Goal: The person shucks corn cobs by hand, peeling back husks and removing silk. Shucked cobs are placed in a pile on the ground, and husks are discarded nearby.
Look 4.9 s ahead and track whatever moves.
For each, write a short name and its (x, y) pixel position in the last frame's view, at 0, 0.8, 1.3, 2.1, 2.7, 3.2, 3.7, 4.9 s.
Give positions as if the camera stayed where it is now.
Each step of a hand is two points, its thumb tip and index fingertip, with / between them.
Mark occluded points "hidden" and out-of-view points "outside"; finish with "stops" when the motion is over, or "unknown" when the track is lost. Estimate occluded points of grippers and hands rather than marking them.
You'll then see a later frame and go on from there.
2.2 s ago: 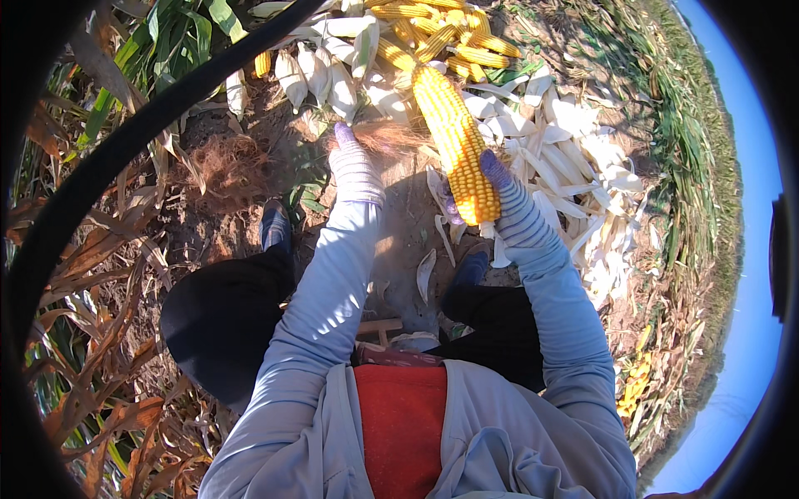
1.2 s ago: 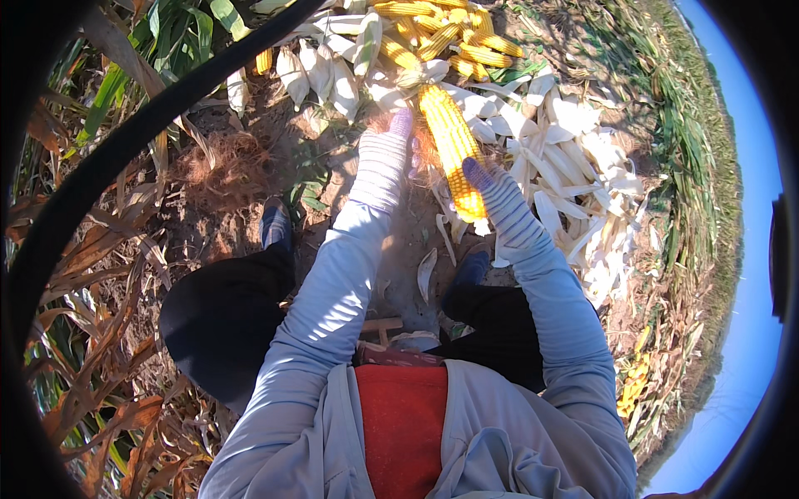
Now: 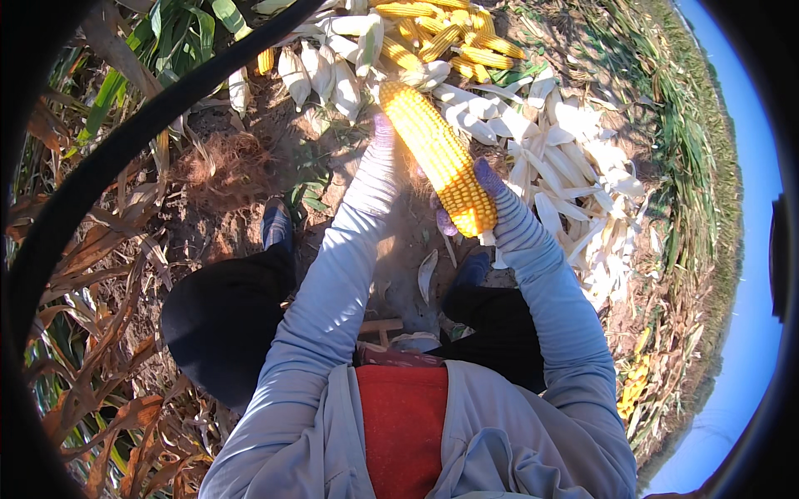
large shucked yellow corn cob: (438, 157) (447, 149) (451, 145) (461, 142) (457, 143) (463, 139) (432, 190) (494, 48)
clump of reddish corn silk: (399, 156) (405, 136) (389, 134) (390, 138) (416, 149) (427, 166) (401, 144) (459, 153)
left hand: (382, 119)/(415, 106) (446, 134)/(436, 124) (343, 110)/(361, 127) (340, 111)/(357, 124) (443, 147)/(440, 133) (444, 161)/(445, 143) (377, 109)/(389, 111) (451, 132)/(474, 142)
right hand: (488, 161)/(435, 172) (487, 159)/(450, 169) (501, 142)/(458, 148) (503, 143)/(459, 148) (497, 142)/(449, 157) (499, 143)/(462, 155) (454, 184)/(433, 201) (472, 156)/(481, 145)

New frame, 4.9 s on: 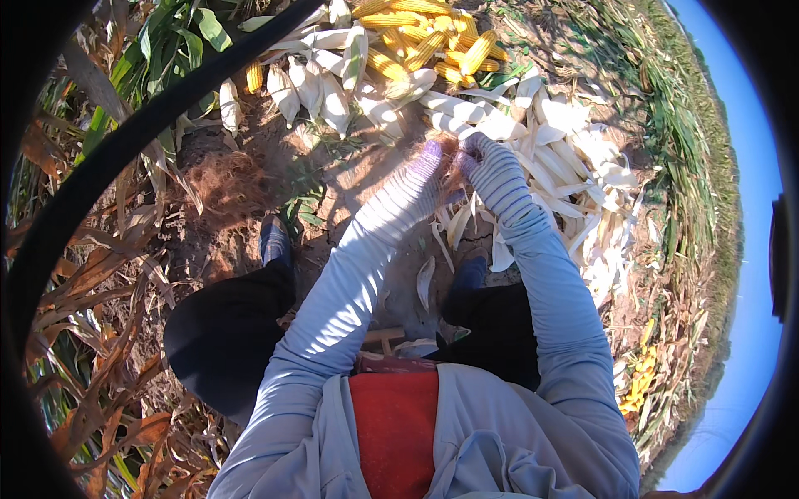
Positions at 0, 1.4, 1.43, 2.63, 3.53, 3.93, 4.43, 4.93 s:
clump of reddish corn silk: (447, 160) (426, 189) (426, 195) (432, 134) (173, 163) (197, 185) stops
left hand: (435, 141)/(460, 149) (378, 124)/(407, 127) (382, 124)/(412, 128) (416, 130)/(416, 128) (167, 167)/(155, 162) (165, 179)/(155, 185) (178, 191)/(177, 187) (230, 231)/(247, 232)
right hand: (459, 162)/(467, 151) (432, 178)/(435, 181) (432, 176)/(433, 178) (453, 161)/(440, 158) (426, 188)/(412, 178) (422, 193)/(408, 179) (410, 184)/(408, 176) (416, 196)/(403, 181)

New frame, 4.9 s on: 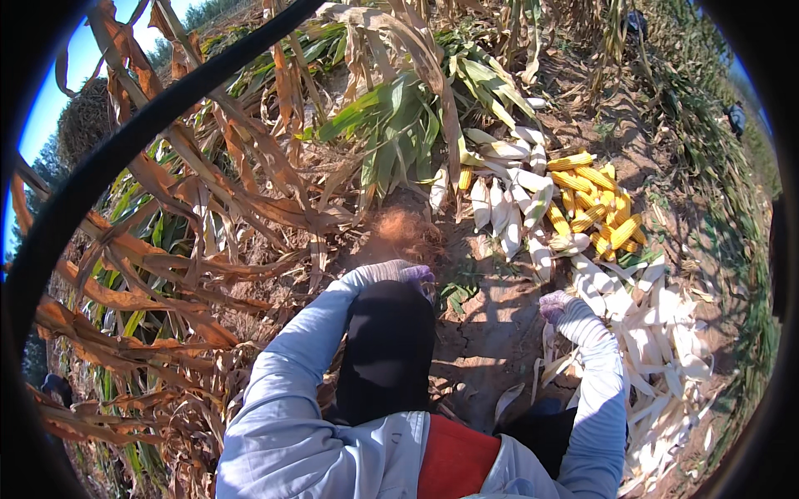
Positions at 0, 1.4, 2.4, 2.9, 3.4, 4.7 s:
left hand: (415, 268)/(421, 277) (434, 269)/(431, 281) (418, 258)/(427, 274) (428, 246)/(424, 248) (477, 316)/(471, 304) (529, 287)/(531, 270)
right hand: (545, 316)/(541, 303) (434, 397)/(438, 394) (427, 393)/(430, 389) (427, 385)/(431, 382) (442, 411)/(444, 409) (436, 433)/(429, 438)

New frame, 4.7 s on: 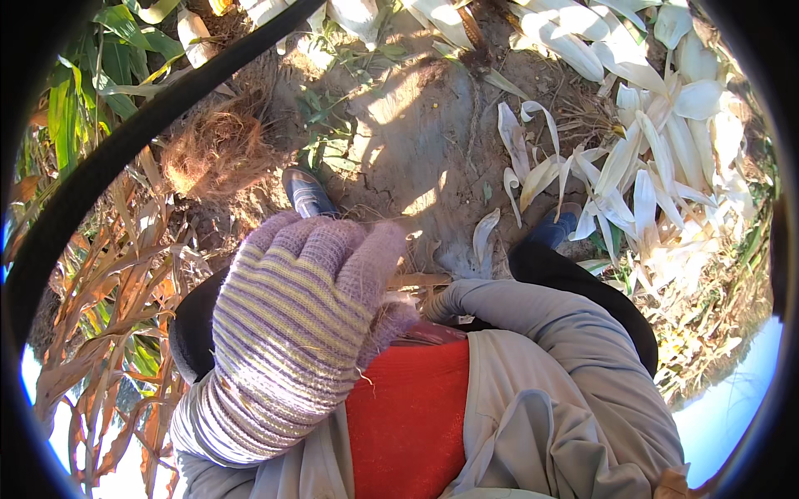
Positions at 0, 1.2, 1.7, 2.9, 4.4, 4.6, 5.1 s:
small wooden folding stool: (418, 287) (414, 240) (436, 240) stops
left hand: (380, 298)/(370, 226) (347, 34)/outside (365, 81)/(324, 25) (362, 76)/(335, 52) (234, 67)/(239, 84) (251, 13)/(253, 20) outside
right hand: (418, 318)/(418, 316) (429, 267)/(426, 261) (458, 130)/(459, 121) (691, 215)/(686, 218) (505, 121)/(504, 94) (505, 144)/(506, 120) (494, 137)/(488, 114)

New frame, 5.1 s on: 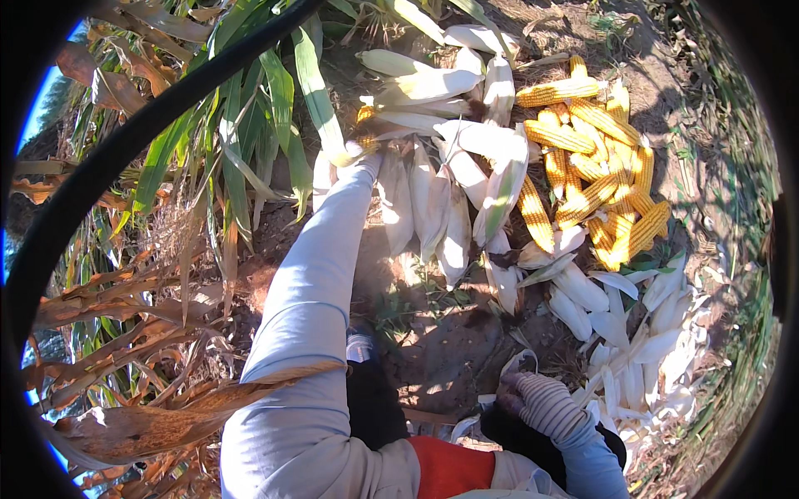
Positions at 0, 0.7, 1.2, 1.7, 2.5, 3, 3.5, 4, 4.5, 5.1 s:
slender shucked yellow corn cob: (366, 131) (419, 237) (570, 233) (588, 204) stops
corn ear in pale husk: (323, 181) (323, 181) (323, 181) (323, 181) (332, 169) (314, 198) (528, 434) (516, 404) (508, 390) (509, 361)
left hand: (376, 146)/(358, 145) (404, 260)/(421, 266) (557, 289)/(548, 281) (378, 230)/(373, 224) (341, 211)/(339, 198) (328, 213)/(334, 206) outside/(486, 462) (499, 364)/(543, 384) (509, 389)/(516, 353) (515, 370)/(512, 331)
right hand: (508, 399)/(509, 381) (501, 406)/(505, 384) (475, 407)/(479, 385) (489, 410)/(493, 387) (497, 403)/(498, 382) (491, 409)/(495, 387) (597, 402)/(552, 326) (555, 361)/(540, 330) (522, 341)/(522, 314) (542, 322)/(527, 308)

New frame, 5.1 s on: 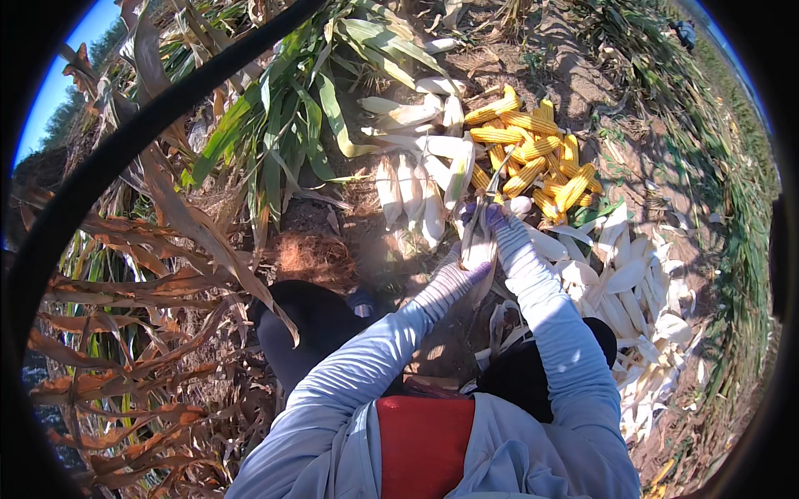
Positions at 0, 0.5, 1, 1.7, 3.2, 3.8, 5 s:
corn ear in pale husk: (478, 247) (485, 243) (491, 232) (456, 239) (440, 223) (459, 226) (447, 250)
left hand: (487, 263)/(480, 245) (495, 271)/(486, 242) (492, 260)/(466, 229) (461, 236)/(459, 226) (452, 225)/(447, 216) (465, 225)/(451, 204) (442, 207)/(448, 215)
right hand: (491, 210)/(480, 209) (502, 206)/(487, 208) (511, 197)/(502, 201) (520, 196)/(515, 207) (527, 215)/(521, 213) (456, 246)/(444, 236) (443, 315)/(439, 301)

